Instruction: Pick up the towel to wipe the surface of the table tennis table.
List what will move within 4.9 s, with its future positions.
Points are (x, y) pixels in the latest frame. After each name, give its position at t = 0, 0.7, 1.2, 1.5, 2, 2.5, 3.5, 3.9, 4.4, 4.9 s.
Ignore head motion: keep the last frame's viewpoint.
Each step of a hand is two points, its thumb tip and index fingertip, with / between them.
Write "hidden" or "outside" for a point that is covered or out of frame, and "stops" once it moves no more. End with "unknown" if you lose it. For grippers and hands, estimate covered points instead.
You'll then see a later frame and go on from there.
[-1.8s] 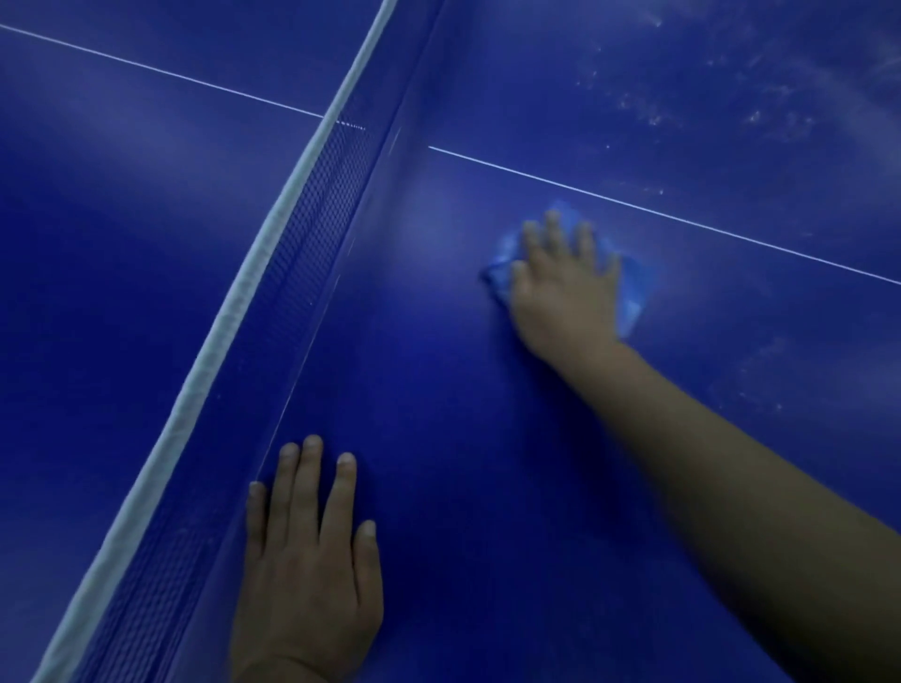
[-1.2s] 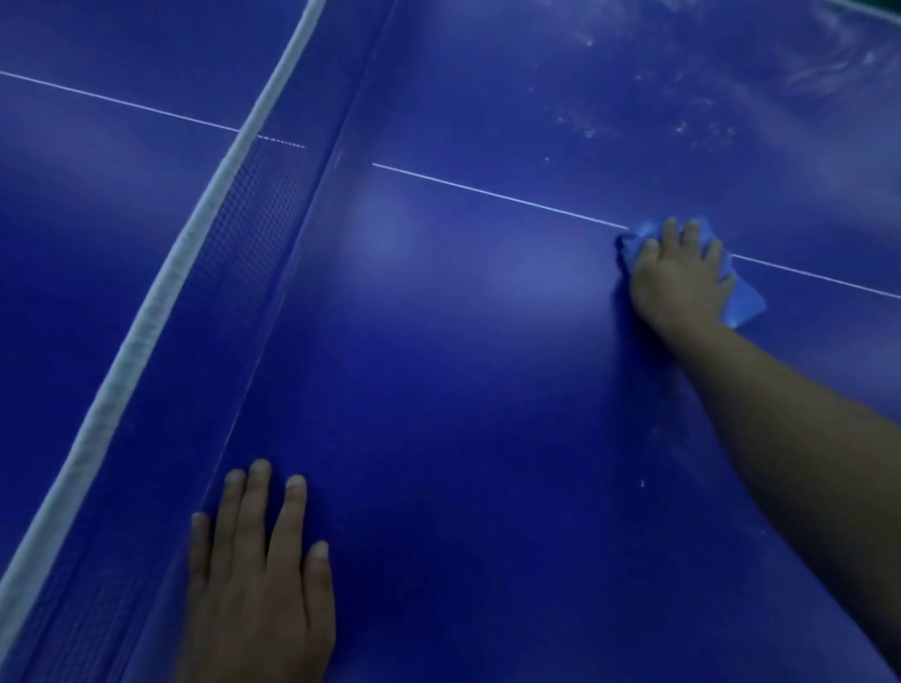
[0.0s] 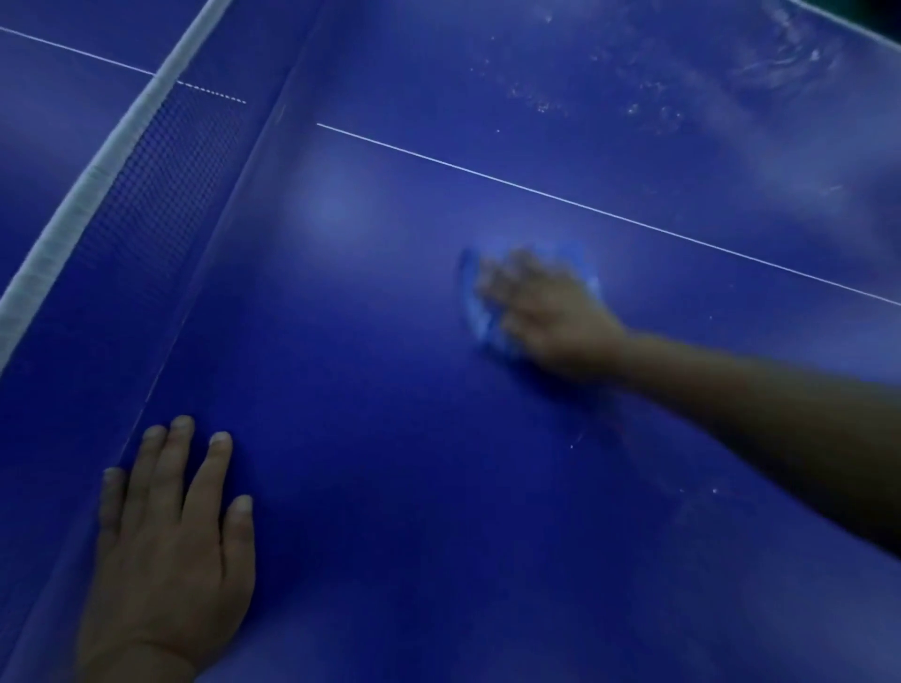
blue towel: (529, 299) (633, 236) (613, 471) (586, 473) (650, 532) (689, 641) outside outside outside outside
left hand: (243, 496)/(219, 447) (240, 491)/(213, 436) (246, 489)/(207, 427) (315, 646)/(294, 558) outside/(325, 663) outside/(342, 660) outside/(370, 677) outside/(366, 661) outside/(364, 656) outside/(361, 650)
right hand: (505, 314)/(486, 281) (602, 224)/(607, 194) (576, 498)/(543, 441) (535, 489)/(522, 430) (595, 539)/(589, 472) (629, 623)/(645, 557) outside outside outside outside

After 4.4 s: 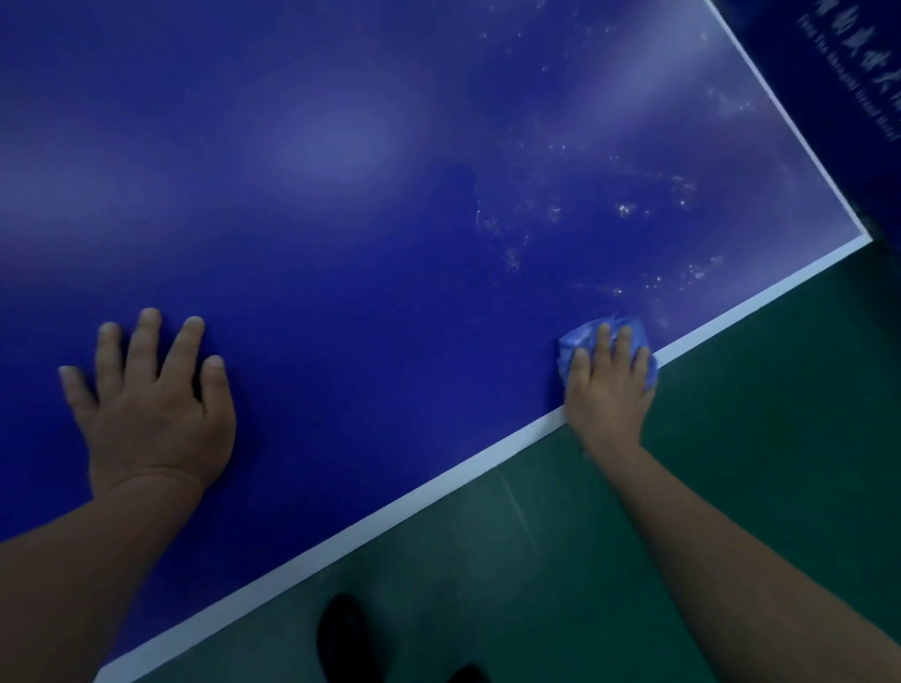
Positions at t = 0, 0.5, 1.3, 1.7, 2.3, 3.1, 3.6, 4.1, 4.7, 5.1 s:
blue towel: (607, 360) (523, 329) (634, 387) (494, 306) (464, 331) (533, 337) (458, 373) (474, 245) (408, 96) (326, 33)
left hand: (206, 358)/(182, 325) (206, 358)/(178, 324) (206, 358)/(182, 323) (206, 359)/(183, 321) (205, 358)/(182, 320) (206, 358)/(184, 320) (209, 360)/(184, 320) (216, 363)/(186, 332) (300, 124)/(248, 96) (289, 106)/(233, 98)
right hand: (583, 352)/(607, 328) (485, 309)/(498, 287) (625, 364)/(632, 377) (474, 298)/(479, 275) (401, 341)/(424, 294) (498, 341)/(503, 300) (429, 397)/(412, 351) (450, 268)/(427, 238) (387, 116)/(359, 100) (300, 42)/(274, 27)

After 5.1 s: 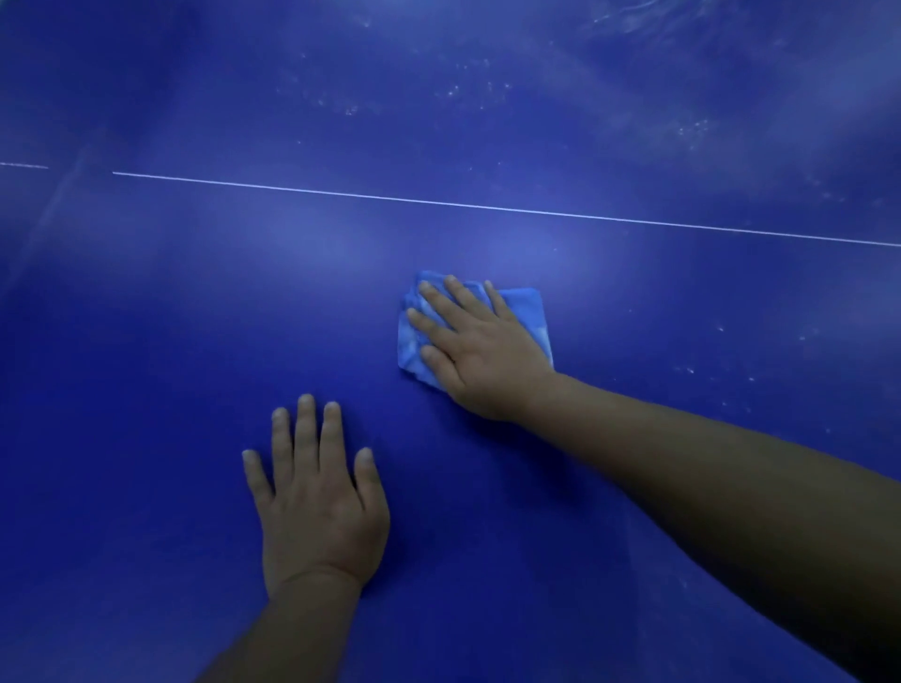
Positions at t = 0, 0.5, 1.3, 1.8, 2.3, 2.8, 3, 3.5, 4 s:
blue towel: (472, 332) (452, 257) (748, 262) (676, 255) (614, 397) (658, 319) (766, 279) (720, 384) (723, 552)
left hand: (362, 450)/(324, 400) (370, 449)/(328, 406) (368, 445)/(328, 405) (367, 444)/(326, 401) (365, 449)/(326, 407) (362, 448)/(323, 409) (364, 447)/(324, 405) (369, 448)/(325, 405) outside/(321, 679)
right hand: (431, 346)/(419, 311) (414, 256)/(418, 228) (720, 241)/(735, 227) (643, 233)/(654, 205) (599, 423)/(569, 396) (624, 333)/(615, 305) (734, 248)/(749, 225) (677, 374)/(671, 335) (665, 546)/(650, 486)

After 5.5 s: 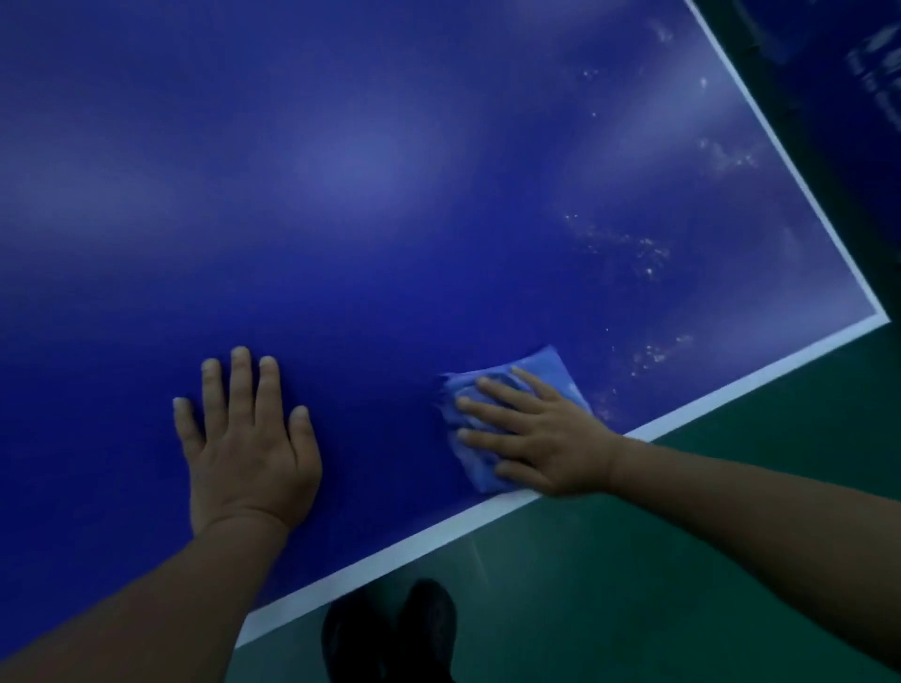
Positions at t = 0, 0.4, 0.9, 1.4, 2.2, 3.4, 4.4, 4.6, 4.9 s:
blue towel: (512, 417) (495, 363) (595, 367) (623, 357) (741, 321) (861, 257) (792, 310) (831, 284) (739, 332)
left hand: (299, 408)/(260, 356) (299, 407)/(259, 358) (300, 408)/(261, 357) (300, 403)/(259, 357) (610, 394)/(555, 363) (751, 379)/(733, 346) (772, 366)/(733, 341) (668, 394)/(638, 356) (450, 423)/(411, 393)
right hand: (492, 453)/(460, 417) (459, 360)/(460, 318) (565, 344)/(583, 314) (595, 339)/(609, 304) (719, 319)/(707, 289) (848, 247)/(837, 255) (775, 304)/(764, 286) (823, 263)/(813, 259) (718, 332)/(710, 313)

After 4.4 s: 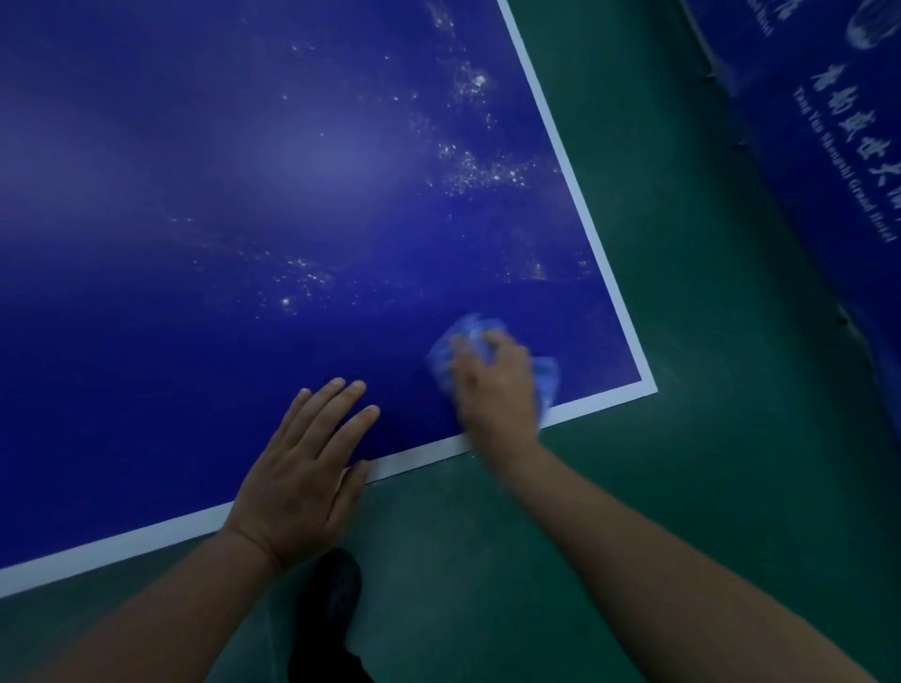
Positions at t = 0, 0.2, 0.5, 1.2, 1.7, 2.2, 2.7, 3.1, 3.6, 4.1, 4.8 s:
blue towel: (491, 369) (562, 340) (386, 395) (169, 418) (112, 339) (19, 271) (223, 252) (293, 200) (372, 294) (472, 365) (396, 367)
left hand: (369, 451)/(366, 407) (195, 480)/(189, 419) outside outside outside outside outside outside outside outside outside
right hand: (464, 359)/(469, 334) (546, 312)/(553, 305) (349, 393)/(360, 365) (123, 476)/(89, 437) (73, 384)/(44, 355) outside (180, 270)/(184, 248) (244, 196)/(243, 166) (329, 295)/(343, 265) (433, 342)/(454, 314) (352, 346)/(379, 306)

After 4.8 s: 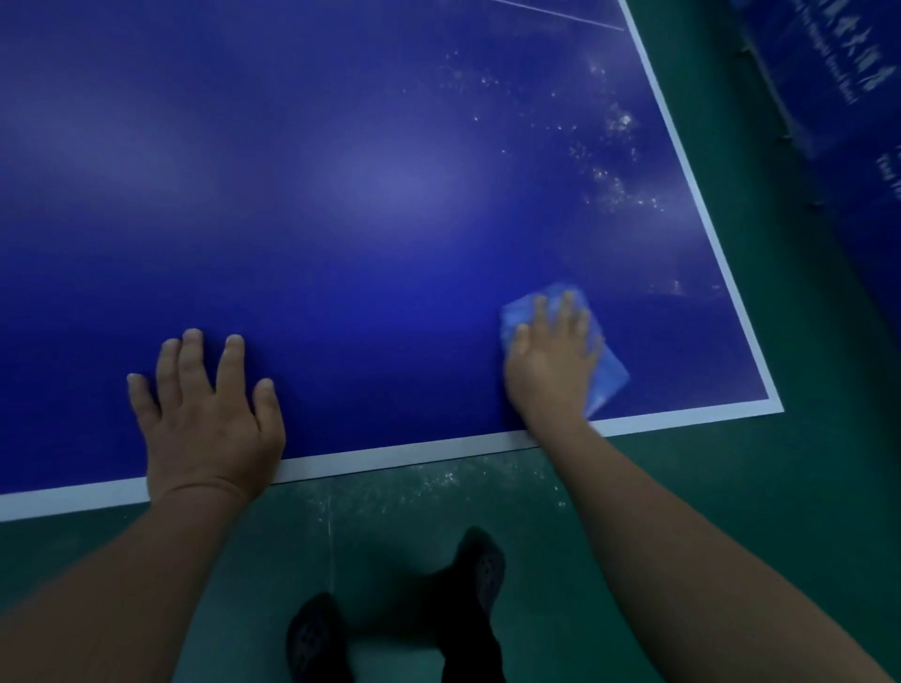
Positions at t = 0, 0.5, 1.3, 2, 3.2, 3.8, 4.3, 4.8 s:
blue towel: (562, 352) (564, 267) (775, 302) (712, 306) (530, 300) (404, 160) (380, 28) (341, 8)
left hand: (261, 381)/(225, 339) (487, 361)/(449, 327) (565, 372)/(525, 341) (563, 372)/(526, 340) (464, 317)/(433, 287) (285, 104)/(255, 66) (288, 96)/(265, 85) (288, 102)/(264, 89)
right hand: (528, 328)/(548, 298) (531, 260)/(532, 235) (788, 274)/(767, 284) (693, 308)/(684, 289) (505, 324)/(481, 300) (375, 177)/(358, 152) (354, 31)/(348, 8) outside

